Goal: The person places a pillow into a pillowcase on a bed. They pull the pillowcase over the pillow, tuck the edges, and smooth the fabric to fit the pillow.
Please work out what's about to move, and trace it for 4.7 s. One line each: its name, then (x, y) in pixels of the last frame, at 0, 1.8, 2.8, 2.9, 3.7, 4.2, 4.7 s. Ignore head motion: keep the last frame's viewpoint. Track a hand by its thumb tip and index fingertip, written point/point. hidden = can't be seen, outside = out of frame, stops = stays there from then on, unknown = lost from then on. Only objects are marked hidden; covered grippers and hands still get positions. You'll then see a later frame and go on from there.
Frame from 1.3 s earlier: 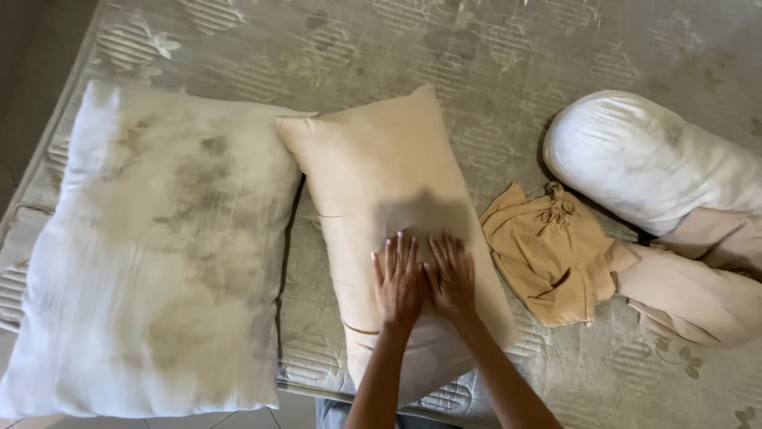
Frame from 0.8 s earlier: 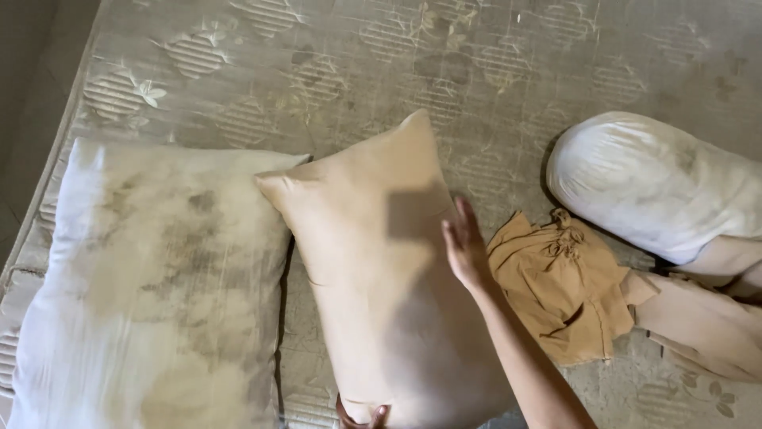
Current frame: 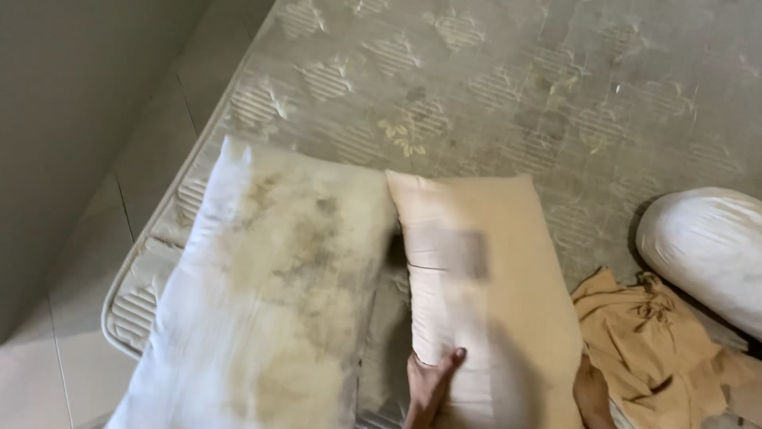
peach covered pillow: (491, 304) (445, 148) stops
stained white pillow: (268, 304) (260, 265) (535, 376) (528, 373) (596, 337) stops
pale beige cloth cover: (741, 399) (741, 399) (741, 399) (741, 399) outside outside outside
right hand: (584, 355)/(577, 375) outside/(369, 398) (626, 421)/(639, 410) outside/(644, 418) outside outside outside

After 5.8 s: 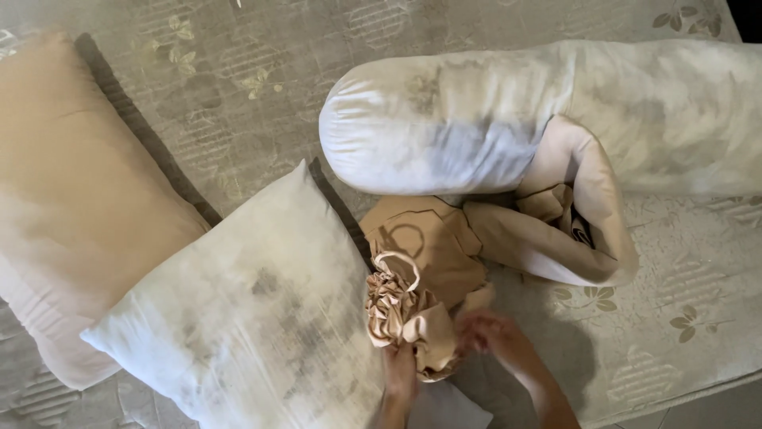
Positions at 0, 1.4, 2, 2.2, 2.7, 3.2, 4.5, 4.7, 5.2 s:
peach pillowcase: (429, 244) outside outside outside outside outside outside outside hidden
left hand: (408, 337)/(416, 333) outside/(352, 420) outside outside outside outside outside outside outside
right hand: (474, 324)/(459, 323) outside outside outside (550, 394)/(544, 417) outside outside outside outside

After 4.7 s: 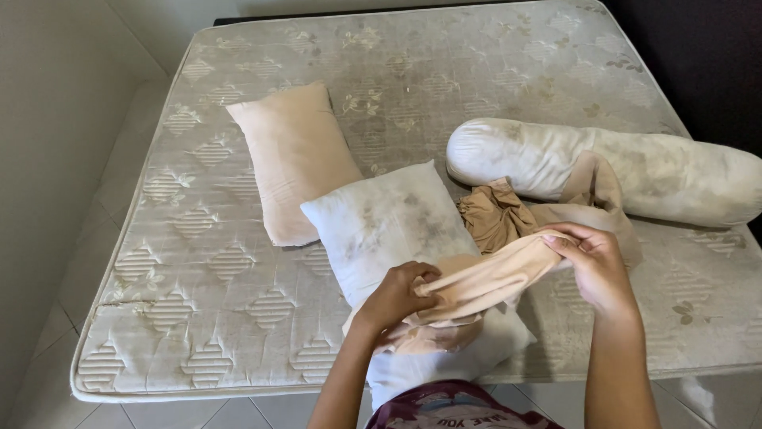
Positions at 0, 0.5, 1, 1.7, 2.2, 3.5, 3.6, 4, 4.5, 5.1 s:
peach pillowcase: (458, 296) (435, 275) (434, 290) (429, 255) (421, 264) (454, 282) (461, 270) (411, 288) (435, 258) (416, 270)
left hand: (435, 299)/(434, 269) (426, 264)/(418, 245) (421, 279)/(421, 270) (322, 224)/(323, 213) (447, 280)/(449, 271) (383, 269)/(377, 258) (376, 266)/(381, 253) (394, 207)/(405, 218) (380, 249)/(383, 239) (354, 221)/(363, 216)
right hand: (554, 241)/(546, 228) (468, 305)/(473, 264) (492, 270)/(489, 277) (563, 236)/(554, 228) (518, 222)/(518, 192) (552, 225)/(539, 226) (564, 218)/(551, 220) (439, 230)/(439, 251) (485, 199)/(473, 206) (461, 231)/(457, 240)

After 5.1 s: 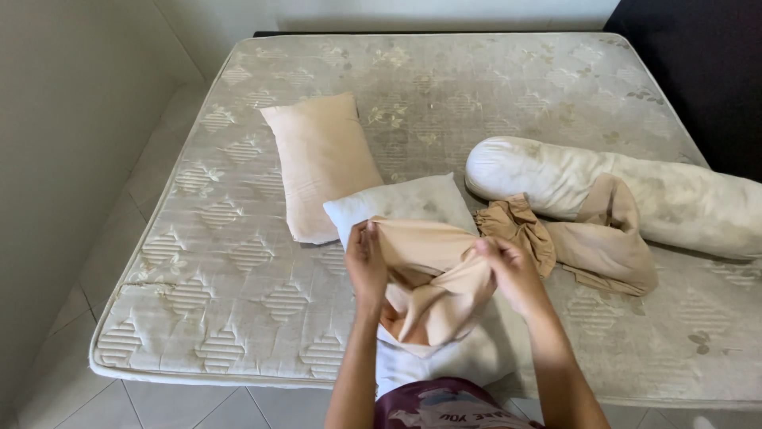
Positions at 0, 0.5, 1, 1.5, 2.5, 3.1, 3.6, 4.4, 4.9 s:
peach pillowcase: (431, 280) (453, 274) (454, 276) (476, 274) (463, 277) (474, 302) (448, 303) (451, 311) (472, 297)
left hand: (374, 229)/(382, 225) (439, 269)/(436, 270) (382, 240)/(395, 247) (437, 264)/(442, 269) (446, 278)/(409, 257) (471, 270)/(475, 270) (434, 227)/(445, 234) (438, 253)/(443, 261) (426, 288)/(419, 273)
right hand: (476, 245)/(472, 254) (496, 227)/(492, 227) (523, 254)/(515, 254) (513, 248)/(497, 251) (529, 241)/(516, 240) (525, 252)/(516, 259) (465, 270)/(463, 266) (462, 274)/(462, 260) (574, 215)/(566, 211)

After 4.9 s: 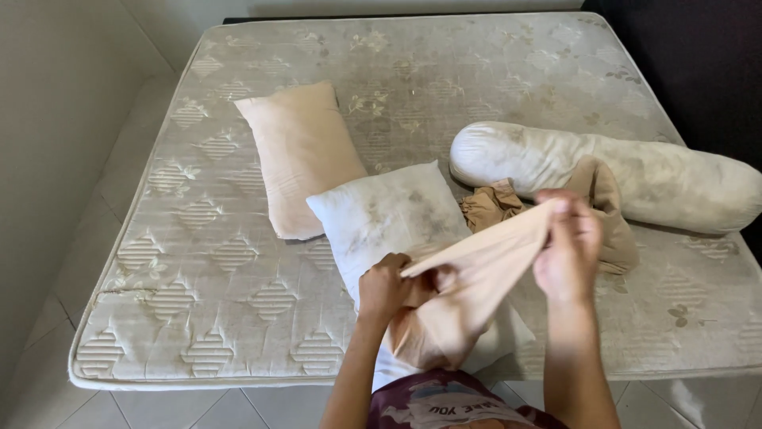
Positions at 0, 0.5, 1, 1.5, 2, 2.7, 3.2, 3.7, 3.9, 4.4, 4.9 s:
peach pillowcase: (458, 286) (431, 300) (454, 280) (433, 295) (444, 292) (432, 304) (443, 264) (492, 277) (469, 272) (443, 278) (542, 197)
left hand: (414, 279)/(407, 265) (409, 249)/(413, 247) (430, 259)/(435, 256) (424, 252)/(436, 256) (453, 286)/(450, 268) (434, 275)/(436, 265) (384, 273)/(387, 252) (425, 270)/(412, 241) (470, 292)/(461, 269) (370, 262)/(363, 245) (504, 162)/(491, 121)
right hand: (557, 201)/(549, 197) (453, 269)/(450, 269) (520, 229)/(506, 223) (444, 272)/(441, 268) (479, 243)/(467, 247) (452, 270)/(452, 259) (598, 204)/(598, 201) (577, 224)/(575, 218) (555, 233)/(551, 222) (541, 279)/(547, 235) (738, 229)/(736, 203)

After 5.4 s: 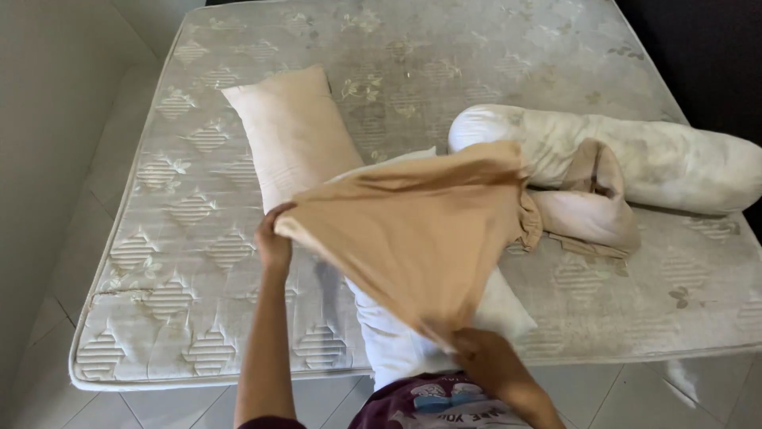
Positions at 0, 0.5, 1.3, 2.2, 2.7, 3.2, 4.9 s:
stained white pillow: (405, 340) (405, 340) (405, 340) (405, 340) (405, 340) (405, 340) (439, 211)
peach pillowcase: (423, 232) (427, 252) (394, 274) (359, 258) (190, 202) (262, 260) (232, 247)
left hand: (290, 228)/(293, 209) (408, 345)/(424, 330) (445, 306)/(415, 302) (297, 279)/(304, 280) (135, 285)/(90, 292) (344, 356)/(311, 338) (315, 213)/(311, 215)
right hand: (461, 356)/(461, 349) (435, 368)/(427, 304) (442, 328)/(439, 327) (414, 181)/(421, 177) (274, 131)/(284, 124) (328, 215)/(337, 230) (491, 231)/(493, 229)

